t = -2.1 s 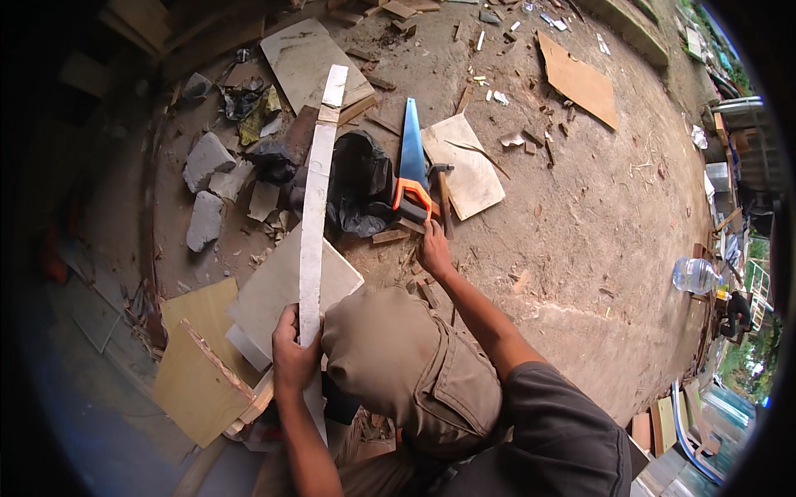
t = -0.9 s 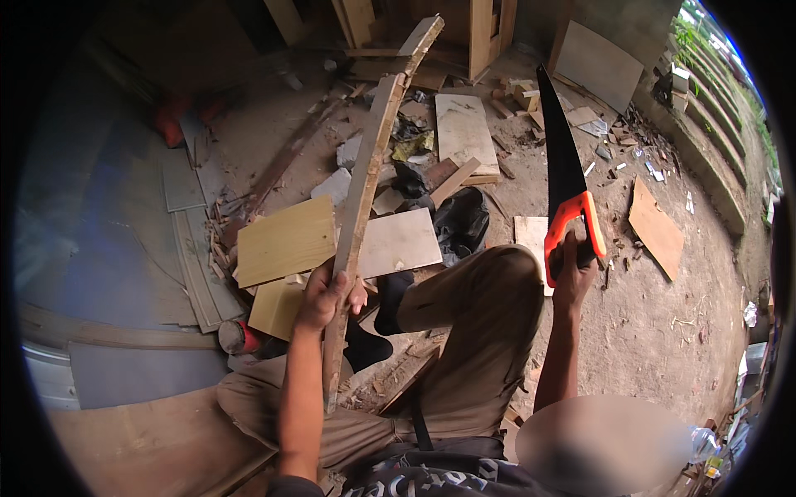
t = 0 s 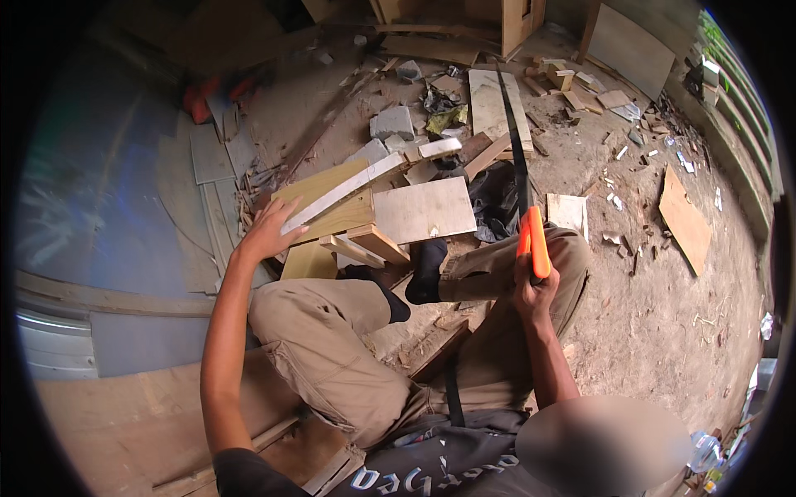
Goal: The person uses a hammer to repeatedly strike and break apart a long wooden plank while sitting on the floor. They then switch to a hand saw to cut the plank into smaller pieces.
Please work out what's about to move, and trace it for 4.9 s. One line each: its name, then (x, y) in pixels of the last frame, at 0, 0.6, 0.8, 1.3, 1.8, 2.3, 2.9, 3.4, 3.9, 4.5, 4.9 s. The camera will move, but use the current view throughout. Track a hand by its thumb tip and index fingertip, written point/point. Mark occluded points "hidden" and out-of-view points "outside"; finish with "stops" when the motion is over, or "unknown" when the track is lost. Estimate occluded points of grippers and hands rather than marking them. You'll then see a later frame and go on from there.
hand saw with orange handle: (525, 199) (494, 205) (492, 205) (470, 232) (431, 231) (416, 239) (416, 231) (416, 216) (411, 212) (417, 220) (402, 197)
left hand: (305, 225)/(299, 195) (364, 191)/(360, 173) (358, 183)/(359, 172) (356, 173)/(358, 168) (390, 186)/(382, 165) (382, 177)/(369, 159) (384, 174)/(375, 163) (386, 179)/(380, 165) (383, 180)/(376, 166) (369, 182)/(366, 170) (380, 183)/(373, 174)
right hand: (521, 257)/(521, 259) (502, 266)/(507, 262) (502, 271)/(506, 268) (478, 316)/(481, 305) (446, 313)/(455, 309) (427, 315)/(442, 316) (428, 309)/(437, 310) (434, 293)/(439, 297) (428, 284)/(436, 292) (433, 292)/(439, 300) (420, 261)/(425, 270)

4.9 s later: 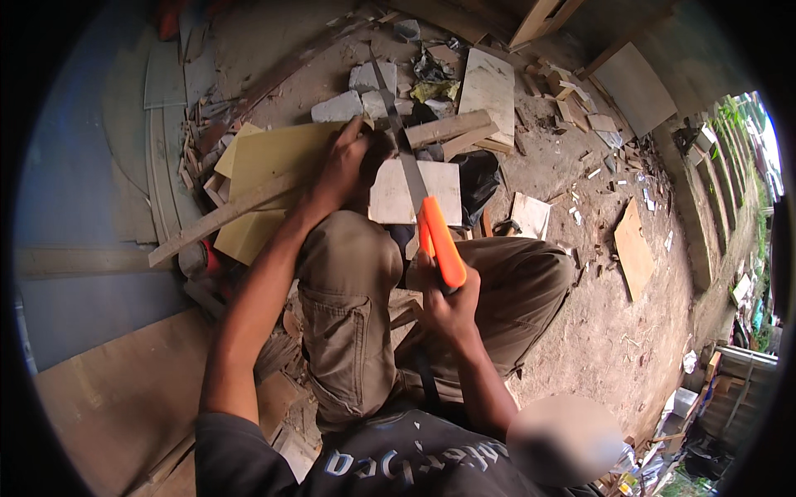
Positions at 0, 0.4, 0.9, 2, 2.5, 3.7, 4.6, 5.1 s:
long wooden plank: (313, 173) (310, 177) (315, 173) (285, 184) (282, 189) (275, 182) (278, 189) (296, 205)
hand saw with orange handle: (417, 186) (431, 244) (438, 262) (434, 246) (444, 271) (450, 204) (423, 191) (466, 174)
short wooden offcut: hidden hidden hidden (424, 177) (424, 177) (460, 168) (469, 194) (469, 194)
left hand: (386, 158)/(380, 145) (382, 154)/(377, 139) (388, 157)/(377, 141) (385, 157)/(371, 146) (384, 157)/(372, 137) (385, 156)/(365, 131) (374, 147)/(356, 131) (414, 152)/(411, 117)
right hand: (424, 266)/(426, 276) (442, 335)/(445, 338) (450, 352)/(450, 350) (446, 330)/(443, 329) (454, 360)/(456, 363) (435, 252)/(443, 244) (398, 264)/(416, 244) (443, 174)/(451, 165)

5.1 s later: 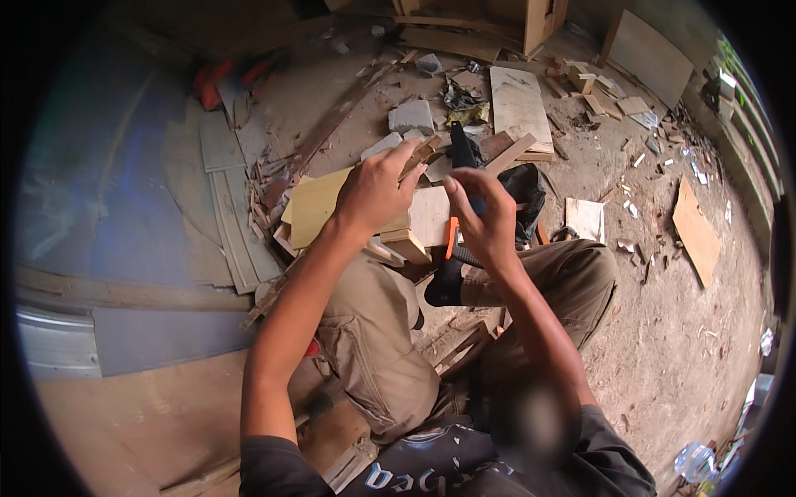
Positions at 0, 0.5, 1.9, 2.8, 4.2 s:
long wooden plank: (333, 232) (338, 232) (352, 225) (367, 199) (376, 184)
left hand: (420, 173)/(412, 145) (417, 186)/(427, 153) (425, 194)/(438, 153) (390, 191)/(380, 174) (387, 184)/(384, 160)
right hand: (448, 186)/(456, 176) (446, 182)/(444, 174) (448, 191)/(455, 187) (515, 214)/(523, 227) (543, 256)/(560, 267)

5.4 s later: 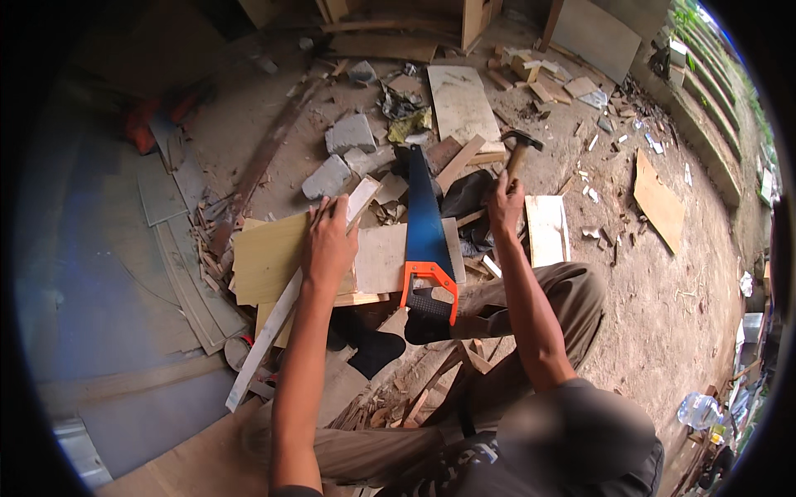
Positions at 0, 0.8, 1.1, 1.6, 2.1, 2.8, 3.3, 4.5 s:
long wooden plank: (296, 286) (252, 359) (301, 338) (290, 357) (287, 355) (305, 349) (326, 359) (297, 371)
claw hammer with wooden handle: (512, 168) outside (384, 399) (382, 391) (344, 416) (352, 399) (405, 415) (384, 409)
left hand: (353, 221)/(344, 197) (271, 298)/(264, 294) (342, 297)/(332, 297) (334, 302)/(320, 292) (320, 303)/(312, 294) (342, 292)/(341, 281) (373, 307)/(370, 314) (323, 326)/(322, 316)
right hand: (503, 172)/(497, 182) (398, 369)/(390, 373) (429, 326)/(411, 328) (415, 323)/(434, 271) (392, 331)/(396, 281) (423, 324)/(399, 271) (451, 359)/(435, 300) (451, 372)/(428, 343)

